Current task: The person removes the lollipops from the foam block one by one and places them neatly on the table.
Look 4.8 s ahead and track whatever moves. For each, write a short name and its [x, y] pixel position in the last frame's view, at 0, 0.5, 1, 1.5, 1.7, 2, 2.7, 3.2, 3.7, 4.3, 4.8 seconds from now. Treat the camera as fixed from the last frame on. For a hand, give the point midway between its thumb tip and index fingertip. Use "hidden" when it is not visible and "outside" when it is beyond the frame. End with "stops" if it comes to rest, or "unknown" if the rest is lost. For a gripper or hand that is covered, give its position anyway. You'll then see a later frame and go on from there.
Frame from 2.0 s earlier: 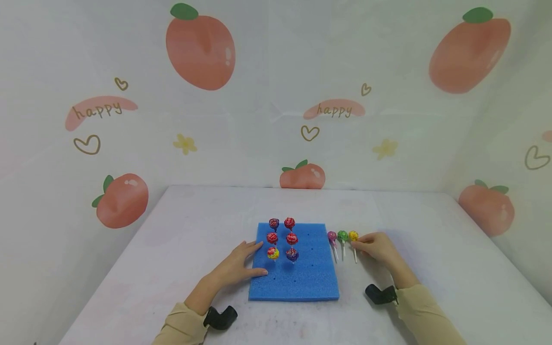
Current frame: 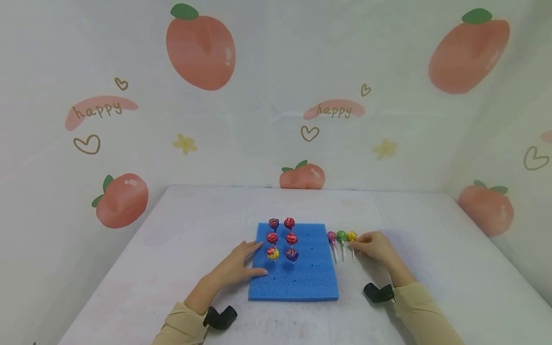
purple lollipop: [292, 255] [292, 255] [292, 255] [292, 255] [292, 255] [292, 255] [291, 255] [295, 247] [299, 245] [307, 243] [313, 240]
right hand: [353, 249] [354, 249] [345, 245] [317, 250] [305, 256] [295, 261] [289, 263] [291, 256] [295, 255] [304, 253] [309, 251]

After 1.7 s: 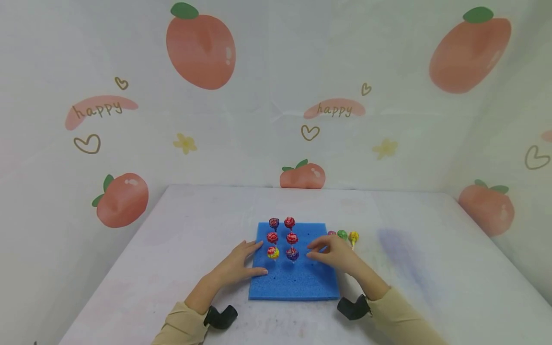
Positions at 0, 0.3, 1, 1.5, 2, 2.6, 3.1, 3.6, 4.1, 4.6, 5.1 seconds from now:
purple lollipop: [292, 254] [292, 254] [292, 254] [295, 246] [300, 245] [308, 242] [313, 240] [316, 237] [321, 236] [330, 234] [336, 233]
right hand: [305, 255] [295, 260] [289, 263] [291, 256] [295, 255] [304, 253] [310, 251] [314, 250] [319, 249] [328, 245] [335, 244]

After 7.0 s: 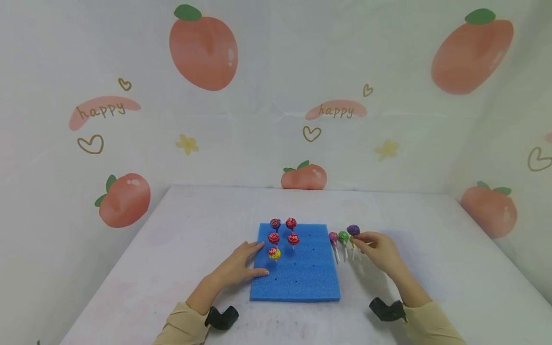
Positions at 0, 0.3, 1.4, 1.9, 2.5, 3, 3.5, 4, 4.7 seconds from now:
purple lollipop: [354, 231] [355, 232] [362, 235] [366, 236] [367, 237] [366, 238] stops
right hand: [353, 243] [355, 244] [363, 246] stops

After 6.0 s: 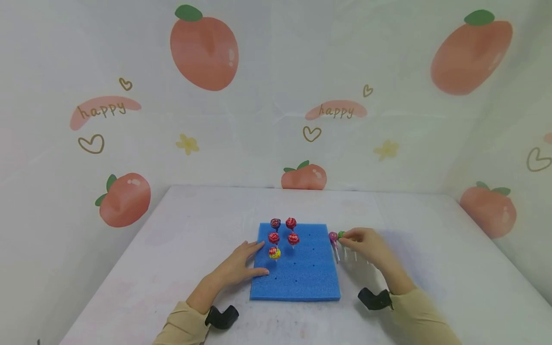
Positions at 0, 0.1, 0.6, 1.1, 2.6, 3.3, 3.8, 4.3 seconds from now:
red lollipop: [293, 240] [293, 240] [293, 240] [293, 240] [300, 234] [310, 232] [314, 232] [320, 232]
right hand: [339, 243] [330, 243] [304, 245] [291, 245] [294, 240] [303, 237] [308, 238] [316, 239]

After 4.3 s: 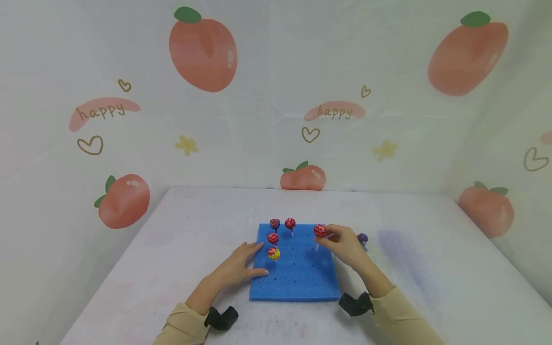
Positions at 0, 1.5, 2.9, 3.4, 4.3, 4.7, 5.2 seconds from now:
red lollipop: [319, 232] [346, 230] [365, 230] [369, 232] [375, 233] stops
right hand: [315, 239] [341, 238] [361, 239] [365, 240] [373, 243] stops

